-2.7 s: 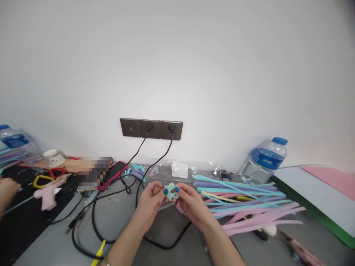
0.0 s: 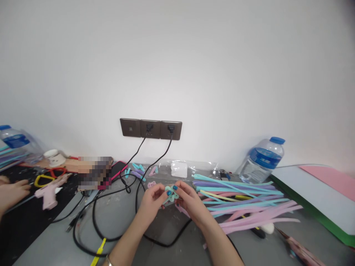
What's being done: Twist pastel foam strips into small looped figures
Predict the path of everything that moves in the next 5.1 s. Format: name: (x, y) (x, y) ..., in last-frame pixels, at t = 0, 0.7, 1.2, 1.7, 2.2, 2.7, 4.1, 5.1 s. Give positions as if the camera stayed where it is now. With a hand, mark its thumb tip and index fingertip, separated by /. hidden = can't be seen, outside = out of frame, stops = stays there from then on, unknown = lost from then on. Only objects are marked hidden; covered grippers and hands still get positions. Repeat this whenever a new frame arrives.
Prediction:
mint green looped figure: (171, 194) (159, 187) (154, 182) (156, 187) (155, 186) (156, 186) (156, 188) (153, 189)
pale yellow fuzzy strip: (217, 197) (217, 197) (217, 197) (217, 197) (217, 197) hidden (213, 187) hidden
left hand: (172, 192)/(169, 197) (155, 188)/(157, 185) (153, 186)/(153, 185) (152, 185)/(151, 181) (150, 182)/(151, 181) (151, 183)/(152, 182) (151, 183)/(154, 181) (166, 191)/(175, 192)
right hand: (174, 186)/(176, 192) (191, 175)/(189, 177) (244, 179)/(235, 179) (225, 185)/(220, 182) (219, 182)/(214, 180) (218, 180)/(217, 182) (231, 187)/(223, 187) (209, 207)/(203, 210)

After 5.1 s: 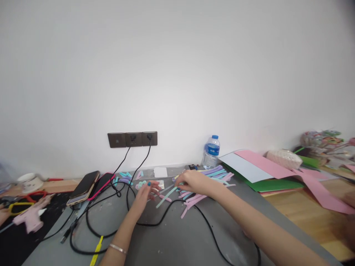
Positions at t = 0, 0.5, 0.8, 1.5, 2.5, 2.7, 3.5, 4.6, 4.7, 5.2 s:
mint green fuzzy strip: (173, 182) (161, 179) (156, 176) (164, 184) (158, 186) (158, 184) (155, 188) (153, 186) stops
left hand: (151, 183)/(158, 184) (147, 181)/(151, 186) (149, 182)/(151, 190) (166, 199)/(167, 201) (142, 179)/(141, 180) (141, 179)/(140, 180) (144, 182)/(143, 182) (151, 184)/(151, 183) (150, 183)/(149, 183) (147, 182)/(147, 182)
right hand: (180, 185)/(177, 189) (176, 179)/(175, 188) (186, 161)/(181, 161) (163, 175)/(159, 180) (152, 184)/(155, 188) (155, 181)/(157, 186) (154, 186)/(155, 189) (152, 185)/(155, 189) (152, 186)/(154, 188) (151, 189)/(149, 189)

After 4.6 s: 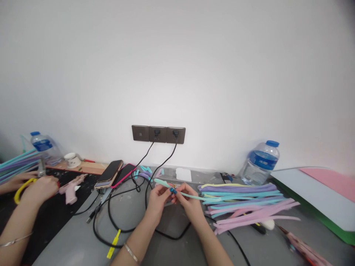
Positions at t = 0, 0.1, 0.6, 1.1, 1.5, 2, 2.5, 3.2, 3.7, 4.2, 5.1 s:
mint green fuzzy strip: (175, 191) (175, 192) (174, 192) (179, 192) (181, 194) (183, 190) (182, 187) (183, 186) (181, 188) (180, 189) (175, 198)
left hand: (173, 188)/(173, 186) (172, 187)/(171, 185) (169, 185)/(168, 183) (176, 191)/(176, 189) (180, 201)/(176, 201) (178, 199)/(179, 195) (178, 196)/(177, 193) (176, 193)/(178, 191) (173, 195)/(174, 194) (174, 201)/(177, 197) (180, 198)/(181, 208)
right hand: (174, 190)/(177, 194) (174, 191)/(176, 194) (173, 194)/(170, 193) (184, 188)/(183, 189) (185, 187)/(184, 186) (184, 184)/(185, 185) (184, 182)/(187, 187) (186, 181)/(188, 179) (185, 183)/(182, 183) (181, 186)/(180, 186) (176, 193)/(176, 197)

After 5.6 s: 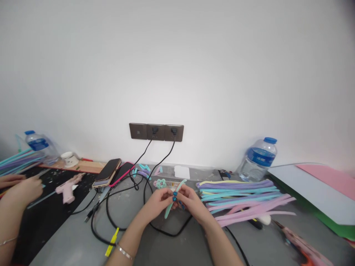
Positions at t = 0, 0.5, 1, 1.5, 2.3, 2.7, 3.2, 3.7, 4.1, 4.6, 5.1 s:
mint green fuzzy strip: (174, 198) (174, 204) (174, 205) (170, 195) (166, 185) (171, 190) (171, 189) (167, 183) (162, 181) (170, 187) (177, 194)
left hand: (178, 198)/(176, 200) (180, 205)/(180, 203) (176, 195)/(176, 199) (170, 185)/(168, 186) (163, 181)/(162, 177) (167, 192)/(167, 189) (167, 188)/(165, 187) (172, 185)/(173, 185) (167, 181)/(164, 179) (173, 186)/(171, 183) (182, 196)/(180, 189)
right hand: (174, 191)/(174, 195) (173, 194)/(174, 197) (177, 187)/(178, 187) (175, 189)/(175, 190) (171, 190)/(170, 190) (177, 186)/(178, 189) (177, 187)/(175, 187) (175, 186)/(176, 191) (179, 184)/(177, 186) (233, 191)/(217, 183) (222, 189)/(213, 185)

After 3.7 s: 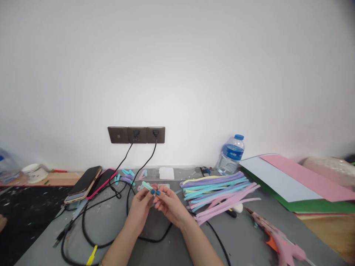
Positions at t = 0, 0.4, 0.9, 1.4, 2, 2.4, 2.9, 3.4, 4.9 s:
mint green fuzzy strip: (149, 188) (145, 186) (153, 192) (160, 198) (161, 200) (162, 201) (162, 202) (164, 203) hidden
mint green fuzzy strip: hidden hidden hidden hidden hidden hidden (209, 185) (214, 155) (180, 206)
left hand: (155, 190)/(156, 190) (149, 186)/(147, 184) (155, 191)/(154, 188) (165, 199)/(164, 192) (166, 201)/(166, 196) stops
right hand: (156, 190)/(159, 195) (161, 188)/(160, 190) (212, 187)/(198, 182) (203, 186)/(195, 184) (202, 182)/(198, 184) (201, 186)/(194, 186) (197, 180)/(195, 182) (215, 154)/(212, 154) (160, 189)/(165, 192)

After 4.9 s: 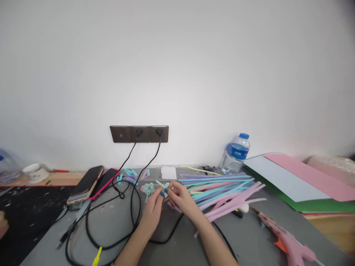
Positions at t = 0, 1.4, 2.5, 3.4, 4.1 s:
mint green fuzzy strip: hidden (174, 209) (157, 197) (159, 201) (155, 197)
mint green fuzzy strip: (186, 206) (206, 212) (194, 207) (194, 198) (196, 199)
right hand: (165, 189)/(170, 192) (185, 205)/(190, 210) (180, 218)/(170, 212) (189, 198)/(183, 193) (191, 197)/(189, 193)

